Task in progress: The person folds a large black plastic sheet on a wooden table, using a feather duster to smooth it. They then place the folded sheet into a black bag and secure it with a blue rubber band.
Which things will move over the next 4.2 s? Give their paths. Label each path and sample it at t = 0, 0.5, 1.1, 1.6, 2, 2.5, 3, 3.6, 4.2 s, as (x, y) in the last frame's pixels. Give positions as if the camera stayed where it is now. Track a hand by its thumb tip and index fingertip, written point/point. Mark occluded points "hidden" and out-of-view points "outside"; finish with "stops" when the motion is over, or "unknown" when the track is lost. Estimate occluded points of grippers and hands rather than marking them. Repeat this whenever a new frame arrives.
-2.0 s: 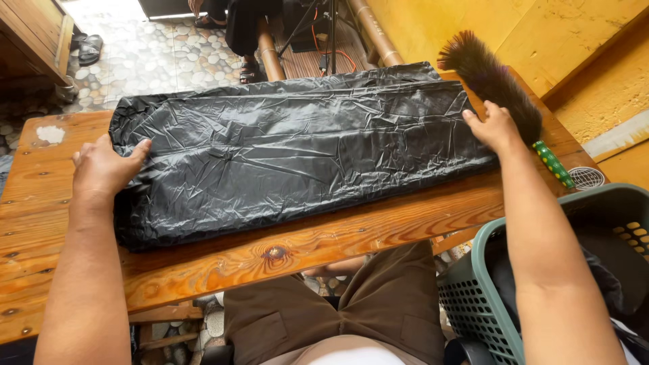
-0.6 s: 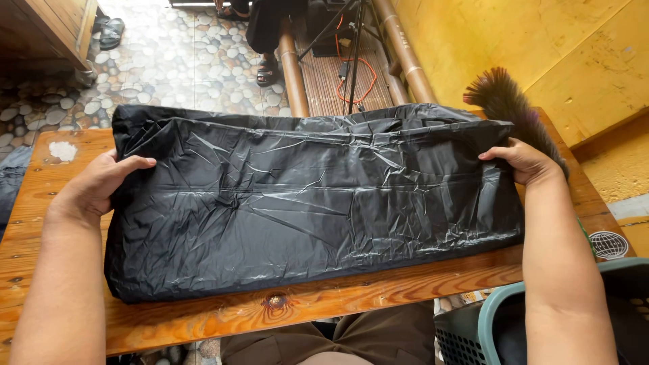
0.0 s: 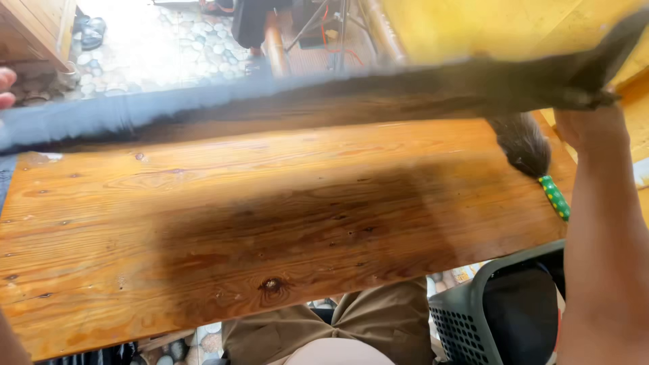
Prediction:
black plastic sheet: (314, 99) (311, 184) (319, 181) (330, 178) (317, 180) (326, 179) (310, 191) (304, 183) (311, 182)
feather duster with green handle: (523, 142) (523, 142) (493, 132) (270, 240) (341, 248) (132, 329) (350, 270) (443, 216) (516, 144)
left hand: (48, 141)/(40, 100) (93, 248)/(138, 213) (167, 261)/(146, 222) (166, 251)/(153, 219) (158, 251)/(147, 223) (144, 248)/(136, 225) (132, 265)/(129, 220) (152, 248)/(143, 226) (141, 212)/(111, 198)
right hand: (549, 112)/(534, 99) (544, 161)/(539, 134) (514, 171)/(514, 196) (310, 282)/(304, 253) (377, 270)/(374, 266) (238, 345)/(221, 302) (349, 273)/(361, 239) (466, 226)/(455, 196) (533, 179)/(536, 162)

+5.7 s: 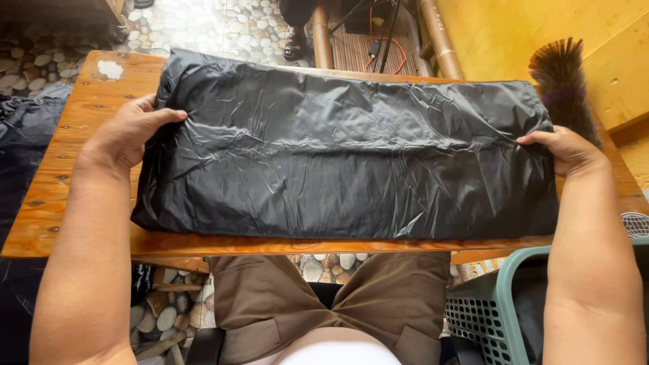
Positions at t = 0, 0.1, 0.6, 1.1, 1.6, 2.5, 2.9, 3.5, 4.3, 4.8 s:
black plastic sheet: (350, 152) (352, 144) (357, 88) (360, 156) (362, 154) (364, 154) (354, 148) (363, 145) (354, 152) (346, 155)
feather duster with green handle: (568, 106) (568, 106) (568, 106) (568, 106) (568, 106) (589, 133) (547, 103) (193, 213) (596, 137) (606, 150)
left hand: (185, 114)/(184, 106) (179, 100)/(179, 87) (118, 66)/(110, 62) (139, 140)/(152, 114) (302, 147)/(287, 112) (200, 130)/(186, 106) (194, 128)/(180, 108) (178, 130)/(170, 110) (185, 131)/(169, 98) (187, 150)/(210, 142)
right hand: (517, 141)/(520, 136) (524, 131)/(526, 117) (613, 105)/(614, 78) (588, 140)/(583, 128) (384, 148)/(386, 121) (586, 164)/(566, 189) (551, 163)/(559, 179) (250, 283)/(247, 238) (593, 185)/(607, 174) (511, 193)/(504, 149)

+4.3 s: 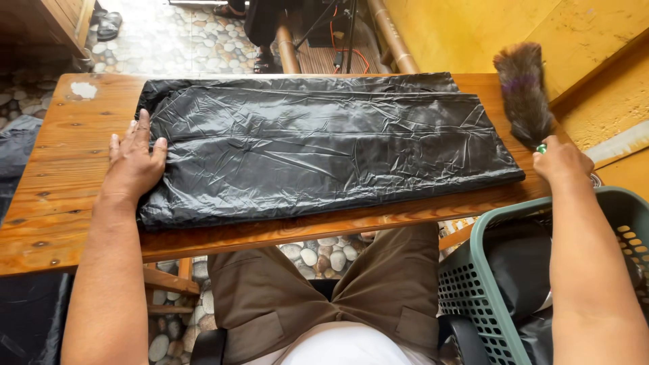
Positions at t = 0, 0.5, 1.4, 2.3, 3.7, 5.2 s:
black plastic sheet: (324, 145) (317, 146) (319, 136) (317, 126) (314, 129) (304, 139)
left hand: (162, 140)/(143, 111) (166, 157)/(187, 147) (74, 195)/(160, 176) (142, 134)/(130, 162) (190, 115)/(177, 99) (206, 126)/(189, 106)
right hand: (537, 152)/(547, 141) (465, 162)/(454, 125) (403, 152)/(398, 140) (500, 131)/(505, 116) (458, 93)/(477, 80) (410, 109)/(419, 96)

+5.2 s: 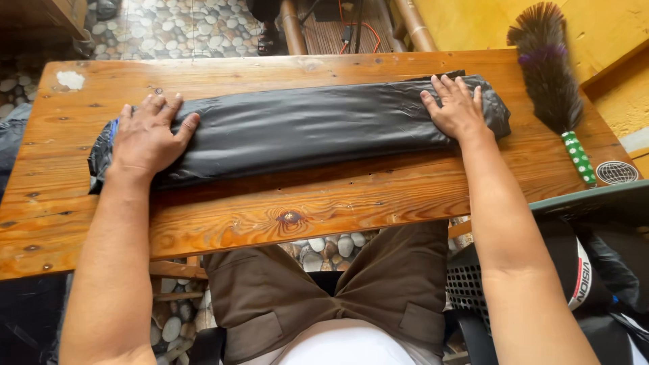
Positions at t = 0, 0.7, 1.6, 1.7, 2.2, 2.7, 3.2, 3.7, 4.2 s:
black plastic sheet: (304, 130) (318, 129) (315, 126) (319, 127) (311, 127) (317, 126) (318, 129) (311, 131) (312, 127)
feather duster with green handle: (553, 89) (553, 89) (380, 108) (243, 169) (368, 150) (389, 129) (377, 116) (480, 97) (547, 94)
left hand: (197, 117)/(179, 95) (154, 121)/(155, 104) (134, 115)/(139, 105) (131, 117)/(137, 105) (106, 99)/(139, 102) (141, 116)/(143, 107) (119, 100)/(144, 104) (141, 116)/(142, 107) (140, 116)/(145, 108)
right hand: (422, 93)/(433, 77) (509, 94)/(514, 90) (379, 145)/(388, 155) (289, 212)/(297, 211) (366, 203)/(361, 198) (416, 177)/(414, 158) (391, 197)/(392, 165) (488, 143)/(494, 144) (498, 94)/(512, 66)

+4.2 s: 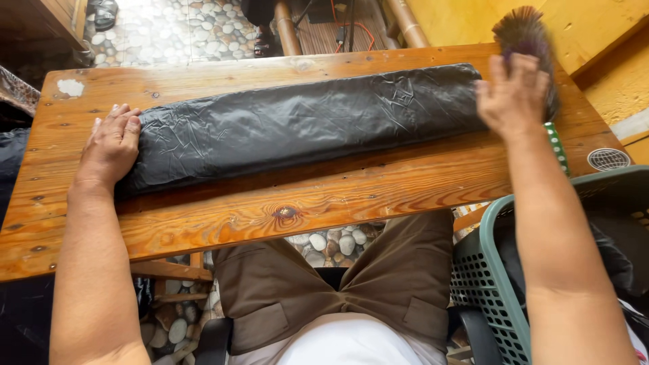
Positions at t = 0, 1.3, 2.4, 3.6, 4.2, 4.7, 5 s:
left hand: (135, 120)/(140, 112) (252, 83)/(237, 102) (243, 105)/(215, 96) (182, 138)/(164, 114) (163, 138)/(156, 117) stops
right hand: (483, 86)/(495, 58) (330, 84)/(355, 94) (286, 131)/(291, 105) (425, 100)/(447, 86) (436, 100)/(448, 87) (439, 99)/(453, 87) (440, 102)/(456, 89)

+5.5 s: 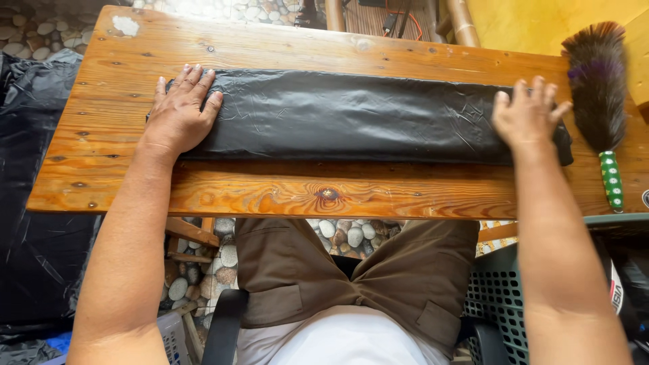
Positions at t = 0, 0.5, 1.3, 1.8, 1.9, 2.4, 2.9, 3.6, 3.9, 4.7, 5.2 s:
black plastic sheet: (355, 118) (369, 117) (373, 119) (372, 117) (371, 117) (373, 117) (379, 117) (391, 117) (401, 117) (405, 119) (407, 118)
left hand: (220, 95)/(213, 72) (221, 94)/(213, 73) (216, 94)/(212, 74) (182, 102)/(141, 100) (183, 116)/(138, 125) (178, 114)/(171, 117) (223, 118)/(189, 103) (234, 151)/(209, 92) (237, 150)/(237, 98) (291, 111)/(269, 84) (286, 120)/(276, 86)
right hand: (495, 94)/(514, 82) (232, 111)/(241, 78) (216, 107)/(222, 83) (218, 110)/(223, 86) (218, 110)/(223, 86) (218, 108)/(224, 85) (225, 110)/(226, 84) (243, 64)/(236, 64) (253, 67)/(267, 55) (308, 62)/(305, 50) (252, 64)/(258, 57)

